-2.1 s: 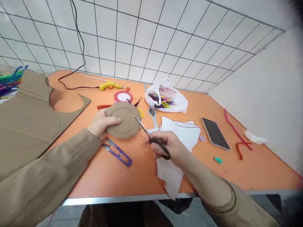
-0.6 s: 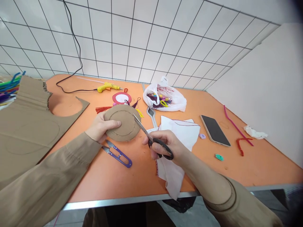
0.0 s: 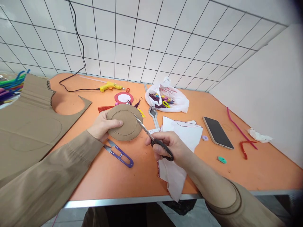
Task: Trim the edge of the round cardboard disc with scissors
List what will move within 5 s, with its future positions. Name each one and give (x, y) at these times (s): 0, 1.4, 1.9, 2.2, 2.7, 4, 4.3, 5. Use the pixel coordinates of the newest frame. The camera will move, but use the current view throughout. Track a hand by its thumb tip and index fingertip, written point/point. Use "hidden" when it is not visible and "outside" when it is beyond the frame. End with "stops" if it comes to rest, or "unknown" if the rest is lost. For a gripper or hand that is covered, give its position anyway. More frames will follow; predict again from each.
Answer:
right hand: (148, 149)/(148, 146) (159, 148)/(147, 146) (156, 146)/(146, 146) (154, 146)/(146, 146) (151, 147)/(147, 147) (150, 148)/(147, 147) (154, 146)/(147, 146) (154, 144)/(147, 147)

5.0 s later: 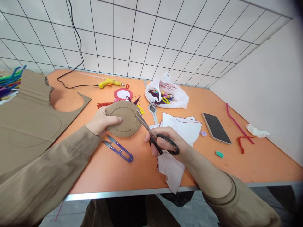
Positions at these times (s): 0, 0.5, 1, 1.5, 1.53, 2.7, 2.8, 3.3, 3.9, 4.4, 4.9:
round cardboard disc: (124, 119) (125, 120) (124, 119) (123, 119) (123, 119) (123, 121) (123, 121) (121, 121) (121, 124) stops
left hand: (126, 119)/(128, 109) (127, 119)/(129, 112) (126, 119)/(127, 109) (124, 118)/(126, 109) (124, 118)/(126, 109) (125, 123)/(129, 113) (125, 123)/(129, 113) (122, 122)/(127, 113) (123, 125)/(127, 118) stops
right hand: (153, 139)/(147, 142) (151, 142)/(145, 143) (148, 145)/(148, 142) (147, 144)/(146, 141) (147, 145)/(146, 142) (150, 143)/(148, 145) (150, 143)/(148, 145) (149, 145)/(147, 145) (151, 145)/(146, 146) (148, 148)/(149, 146) (148, 147)/(152, 149)

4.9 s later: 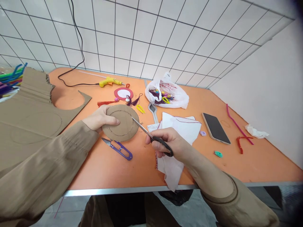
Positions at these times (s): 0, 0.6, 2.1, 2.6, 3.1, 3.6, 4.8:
round cardboard disc: (121, 123) (120, 122) (123, 111) (125, 109) (124, 110) (123, 112) (124, 114)
black-handled scissors: (152, 137) (151, 138) (151, 133) (151, 131) (153, 130) (152, 132) (150, 132)
left hand: (122, 124)/(127, 116) (122, 121)/(127, 113) (125, 113)/(126, 105) (130, 115)/(128, 103) (129, 116)/(128, 108) (123, 108)/(124, 104) (128, 111)/(125, 106)
right hand: (147, 146)/(152, 148) (146, 147)/(146, 145) (152, 136)/(143, 138) (154, 134)/(144, 137) (158, 132)/(144, 136) (156, 134)/(143, 138) (145, 137)/(143, 137)

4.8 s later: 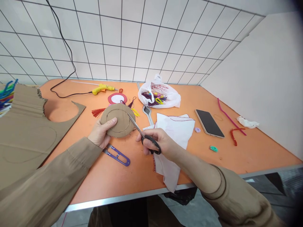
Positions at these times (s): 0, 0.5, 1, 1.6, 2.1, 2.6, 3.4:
round cardboard disc: (118, 120) (118, 120) (117, 121) (117, 120) (110, 116) (115, 121) (127, 118)
black-handled scissors: (143, 136) (143, 136) (144, 135) (144, 135) (145, 137) (147, 131) (146, 114)
left hand: (120, 118)/(118, 113) (120, 118)/(118, 114) (118, 117)/(117, 113) (119, 117)/(117, 113) (110, 113)/(110, 107) (115, 116)/(115, 111) (125, 124)/(129, 121)
right hand: (139, 142)/(138, 142) (138, 144)/(140, 143) (139, 143)/(140, 142) (139, 144)/(142, 144) (150, 141)/(140, 146) (147, 131)/(140, 134) (136, 120)/(137, 118)

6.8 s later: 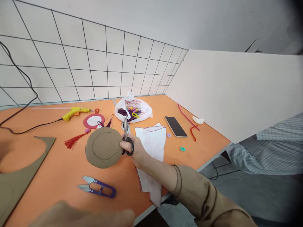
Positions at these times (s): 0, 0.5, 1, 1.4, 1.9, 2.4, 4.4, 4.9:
round cardboard disc: (105, 147) (103, 150) (106, 144) (98, 137) (83, 140) (105, 132) (95, 144) (103, 135)
black-handled scissors: (126, 137) (124, 139) (128, 136) (119, 136) (110, 135) (126, 128) (120, 136) (125, 134)
right hand: (119, 143)/(121, 142) (117, 147)/(120, 146) (120, 141)/(122, 140) (112, 139)/(116, 138) (101, 141)/(104, 138) (118, 132)/(121, 132) (110, 143)/(113, 140) (116, 138)/(119, 137)

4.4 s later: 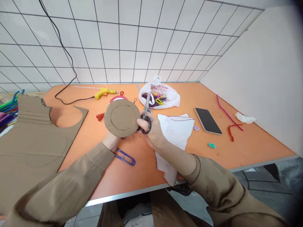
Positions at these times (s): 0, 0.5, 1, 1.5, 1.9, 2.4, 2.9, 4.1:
round cardboard disc: (122, 118) (130, 111) (125, 116) (131, 111) (128, 113) (128, 117) (129, 124) (129, 127)
black-handled scissors: (146, 115) (151, 113) (149, 117) (153, 114) (148, 115) (151, 113) (147, 114) (144, 118)
left hand: (132, 119)/(132, 116) (128, 119)/(134, 125) (134, 126)/(133, 124) (110, 109)/(126, 115) (125, 118)/(128, 114) (124, 119)/(126, 114) (130, 125)/(131, 118) (127, 122)/(129, 119)
right hand: (136, 119)/(138, 118) (142, 116)/(143, 116) (139, 120)/(141, 119) (143, 116)/(146, 115) (139, 118)/(142, 117) (140, 117)/(144, 114) (139, 118)/(141, 116) (135, 122)/(138, 120)

